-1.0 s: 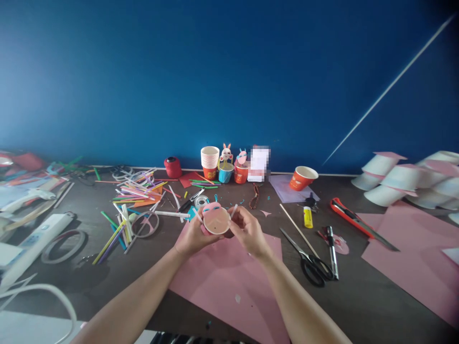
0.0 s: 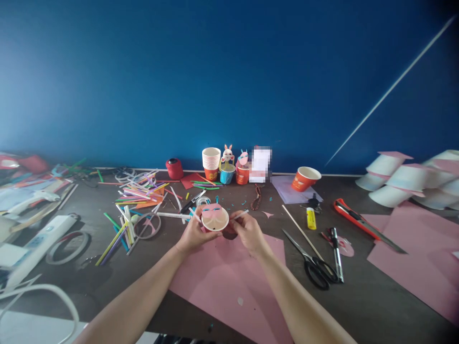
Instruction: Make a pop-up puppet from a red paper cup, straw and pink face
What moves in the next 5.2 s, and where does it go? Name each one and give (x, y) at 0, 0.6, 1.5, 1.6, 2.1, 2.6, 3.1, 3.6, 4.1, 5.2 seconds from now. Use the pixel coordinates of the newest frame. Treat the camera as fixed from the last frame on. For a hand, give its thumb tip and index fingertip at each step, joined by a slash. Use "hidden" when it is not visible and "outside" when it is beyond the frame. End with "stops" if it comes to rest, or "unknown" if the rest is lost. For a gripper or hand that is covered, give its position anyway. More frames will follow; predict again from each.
red paper cup puppet with pink face and straw arms: (214, 220) (215, 220) (213, 218) (213, 218) (211, 217) (214, 218) (215, 220) (216, 220) (216, 222) (226, 203)
left hand: (222, 233)/(213, 208) (222, 231)/(214, 208) (220, 228)/(211, 204) (220, 227)/(211, 203) (220, 226)/(211, 204) (221, 229)/(210, 205) (222, 232)/(213, 206) (222, 235)/(213, 209) (221, 235)/(215, 212) (232, 215)/(231, 216)
right hand: (230, 219)/(231, 219) (232, 220)/(232, 215) (229, 221)/(234, 220) (229, 220)/(235, 220) (241, 214)/(241, 208) (233, 222)/(228, 224) (231, 225)/(227, 227) (231, 226)/(231, 229) (233, 228)/(233, 232) (235, 215)/(235, 217)

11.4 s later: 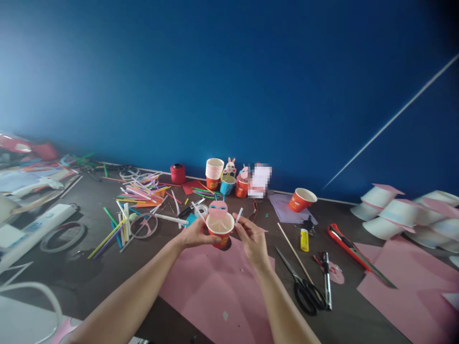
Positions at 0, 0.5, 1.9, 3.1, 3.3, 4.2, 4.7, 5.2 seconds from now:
right hand: (236, 224)/(233, 216) (236, 224)/(229, 216) (233, 233)/(230, 231) (232, 235)/(228, 225) (232, 234)/(228, 225) (235, 234)/(232, 221) (242, 223)/(241, 222) (241, 222)/(235, 220)

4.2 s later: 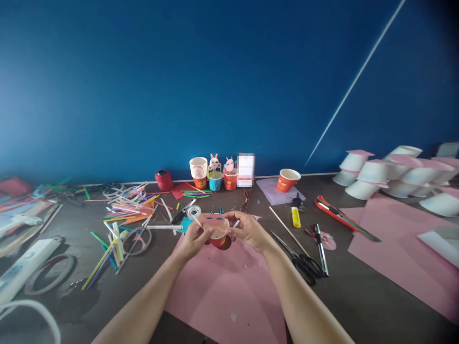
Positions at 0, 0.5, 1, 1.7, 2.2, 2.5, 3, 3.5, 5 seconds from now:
right hand: (227, 230)/(223, 217) (231, 217)/(230, 217) (231, 217)/(225, 216) (231, 218)/(227, 217) (231, 218)/(228, 216) (231, 217)/(227, 217) (228, 220)/(224, 217) stops

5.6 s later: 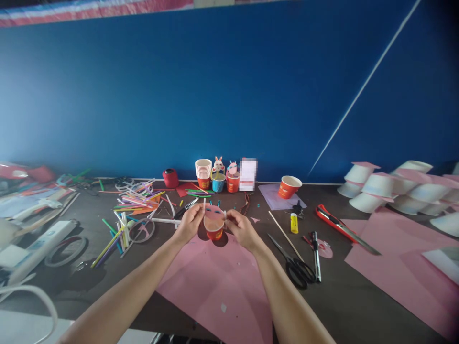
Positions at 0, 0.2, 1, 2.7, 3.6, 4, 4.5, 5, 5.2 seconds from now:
red paper cup puppet with pink face and straw arms: (214, 225) (214, 224) (215, 225) (213, 222) (209, 221) (208, 220) (207, 217) stops
right hand: (226, 220)/(224, 222) (226, 218)/(225, 218) (225, 217)/(220, 212) (230, 216)/(229, 217) (230, 215)/(229, 215) (231, 212)/(230, 215) (241, 196)/(244, 185) (247, 175)/(245, 160) (249, 175)/(246, 175)

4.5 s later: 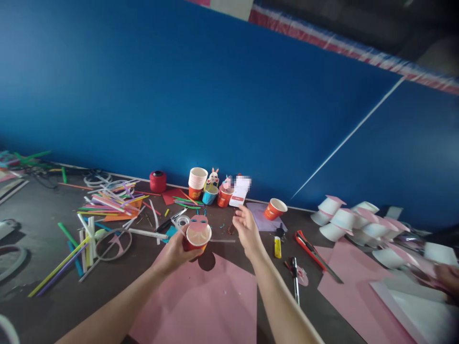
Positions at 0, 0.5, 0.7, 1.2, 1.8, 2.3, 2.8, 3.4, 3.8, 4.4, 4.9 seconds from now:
right hand: (237, 217)/(239, 204) (240, 192)/(241, 177) (243, 193)/(239, 192) (250, 204)/(246, 193) (248, 206)/(245, 194) (244, 212)/(239, 201) (245, 209)/(241, 196) (245, 208)/(243, 192) (246, 208)/(244, 192) (248, 210)/(245, 198) (245, 212)/(241, 201)

